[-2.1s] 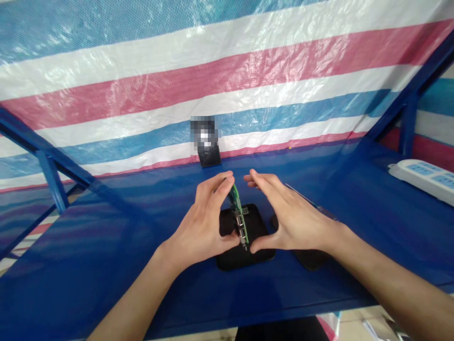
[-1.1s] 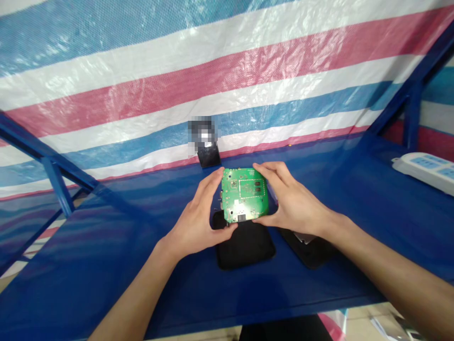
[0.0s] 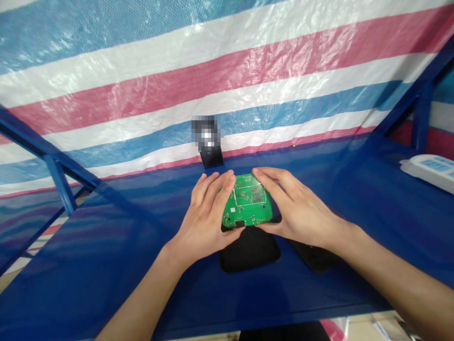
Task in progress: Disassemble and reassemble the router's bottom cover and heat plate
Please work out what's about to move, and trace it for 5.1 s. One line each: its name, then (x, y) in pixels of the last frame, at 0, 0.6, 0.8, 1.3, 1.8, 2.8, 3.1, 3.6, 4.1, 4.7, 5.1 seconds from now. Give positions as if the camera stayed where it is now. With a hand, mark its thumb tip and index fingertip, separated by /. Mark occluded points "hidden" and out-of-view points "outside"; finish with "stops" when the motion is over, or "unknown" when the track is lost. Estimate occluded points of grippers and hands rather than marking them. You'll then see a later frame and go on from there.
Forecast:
green circuit board: (246, 201) (231, 208) (229, 208) (231, 209) (241, 213) (244, 239) (248, 237) (246, 239) (245, 240) (243, 254) (243, 254)
left hand: (238, 220)/(238, 174) (256, 235)/(215, 164) (248, 239)/(211, 162) (247, 247)/(222, 168) (234, 271)/(205, 196) (231, 270)/(221, 206) (230, 270)/(222, 211) (230, 272)/(224, 213) (230, 269)/(233, 223) stops
right hand: (256, 218)/(250, 170) (253, 244)/(253, 169) (256, 235)/(246, 182) (256, 226)/(248, 181) (264, 220)/(253, 182) (274, 242)/(255, 204) (273, 243)/(255, 204) (270, 240)/(252, 208) (265, 243)/(256, 231) (295, 187)/(289, 187) (317, 236)/(311, 221)

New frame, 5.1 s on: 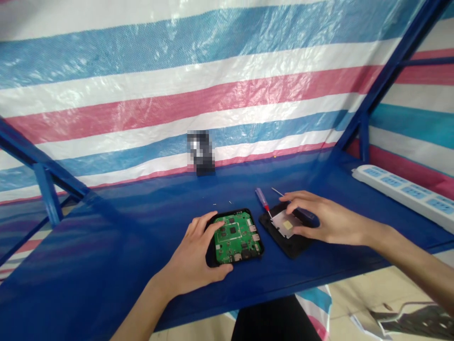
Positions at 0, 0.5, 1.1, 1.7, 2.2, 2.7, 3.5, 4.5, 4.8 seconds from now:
black router bottom cover with heat plate: (289, 229) (287, 237) (283, 252) (217, 201) (227, 205) (231, 214) (237, 217) (238, 232) (237, 233)
left hand: (223, 262)/(226, 225) (229, 263)/(225, 224) (231, 265)/(218, 213) (235, 235)/(217, 180) (222, 241)/(221, 185) (225, 244)/(223, 191) (220, 245)/(213, 193) (232, 266)/(219, 213) (228, 256)/(214, 213)
right hand: (291, 229)/(287, 218) (316, 257)/(290, 226) (314, 280)/(282, 213) (227, 245)/(235, 178) (244, 244)/(235, 177) (246, 244)/(231, 183) (259, 246)/(242, 182) (259, 260)/(237, 200) (255, 254)/(237, 202)

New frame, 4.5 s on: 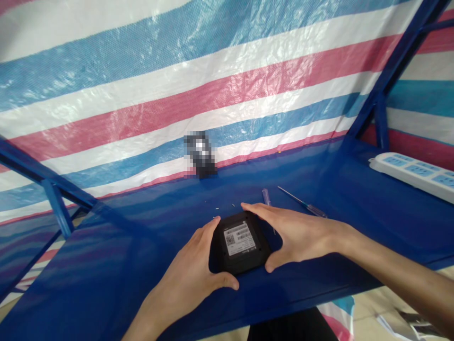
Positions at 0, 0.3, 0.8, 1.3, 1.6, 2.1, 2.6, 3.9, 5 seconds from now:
screwdriver with purple and red handle: (267, 200) (267, 200) (267, 200) (267, 200) (267, 200) (269, 196) (249, 180) (260, 190) (244, 208)
small silver screw: (233, 205) (233, 205) (233, 205) (233, 205) (233, 205) (233, 205) (233, 205) (252, 217) hidden
left hand: (238, 277)/(222, 218) (234, 266)/(216, 218) (231, 266)/(217, 220) (232, 270)/(223, 224) (228, 272)/(222, 224) (242, 272)/(241, 227) (251, 276)/(244, 234) (254, 276)/(246, 235) (251, 293)/(244, 231)
right hand: (267, 272)/(240, 204) (262, 265)/(240, 205) (264, 262)/(240, 207) (252, 191)/(249, 180) (257, 181)/(263, 179) (264, 198)/(259, 191) (255, 172)/(265, 165) (271, 178)/(281, 170) (262, 206)/(263, 190)

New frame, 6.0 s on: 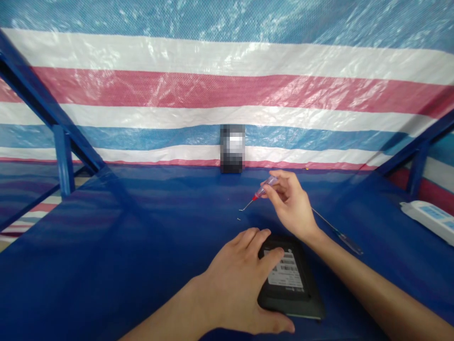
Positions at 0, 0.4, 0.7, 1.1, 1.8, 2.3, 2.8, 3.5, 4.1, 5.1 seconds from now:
screwdriver with purple and red handle: (263, 189) (294, 194) (353, 228) (358, 252) (344, 256) (366, 255) (268, 193) (261, 195) (321, 237) (306, 244)
small silver screw: (241, 209) (264, 215) (304, 252) (300, 269) (294, 269) hidden hidden hidden hidden hidden
small silver screw: (238, 219) (238, 219) (238, 219) (238, 219) (238, 219) (238, 219) (238, 219) (239, 217) (279, 263) (269, 265)
left hand: (296, 338)/(281, 252) (290, 332)/(280, 250) (277, 298)/(273, 237) (272, 289)/(271, 234) (274, 290)/(271, 234) (276, 293)/(271, 234) outside/(294, 262) outside/(294, 264) (296, 315)/(270, 226) (294, 312)/(270, 228)
right hand: (264, 185)/(270, 175) (301, 188)/(312, 177) (364, 220)/(376, 208) (375, 248)/(383, 233) (359, 255)/(370, 240) (365, 256)/(381, 236) (270, 191)/(276, 178) (264, 192)/(270, 178) (331, 228)/(335, 213) (313, 241)/(318, 223)

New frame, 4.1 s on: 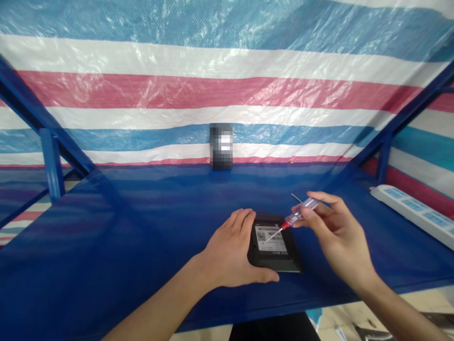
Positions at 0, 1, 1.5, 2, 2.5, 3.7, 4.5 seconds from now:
screwdriver with purple and red handle: (296, 216) (284, 223) (264, 228) (270, 223) (282, 219) (302, 201) (312, 207)
left hand: (279, 285)/(257, 214) (278, 283)/(258, 216) (270, 281)/(264, 219) (266, 281)/(263, 220) stops
right hand: (303, 206)/(307, 196) (289, 219)/(294, 205) (271, 232)/(251, 220) (262, 226)/(259, 212) (282, 216)/(279, 201) (310, 196)/(305, 183) (311, 203)/(311, 189)

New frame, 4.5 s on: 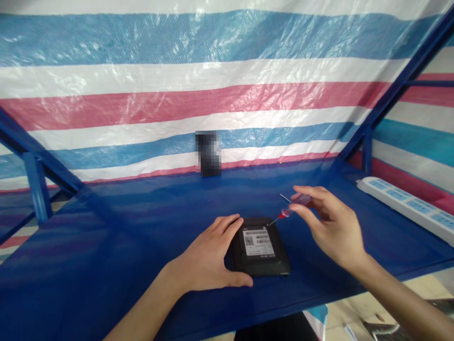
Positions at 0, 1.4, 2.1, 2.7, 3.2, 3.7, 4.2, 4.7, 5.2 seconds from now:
screwdriver with purple and red handle: (292, 207) (299, 238) (314, 232) (280, 189) (278, 195) (280, 193) (279, 195) (280, 192) (279, 200)
left hand: (254, 285)/(246, 219) (254, 285)/(245, 219) (254, 285)/(246, 219) (239, 266)/(237, 213) (242, 273)/(241, 218) (246, 278)/(240, 219) (245, 277)/(241, 219) (239, 271)/(238, 217) (233, 256)/(231, 211)
right hand: (291, 204)/(291, 190) (306, 237)/(299, 223) (316, 223)/(315, 211) (282, 176)/(285, 170) (278, 189)/(279, 178) (276, 189)/(279, 177) (275, 193)/(275, 178) (279, 188)/(282, 174) (278, 194)/(279, 180)

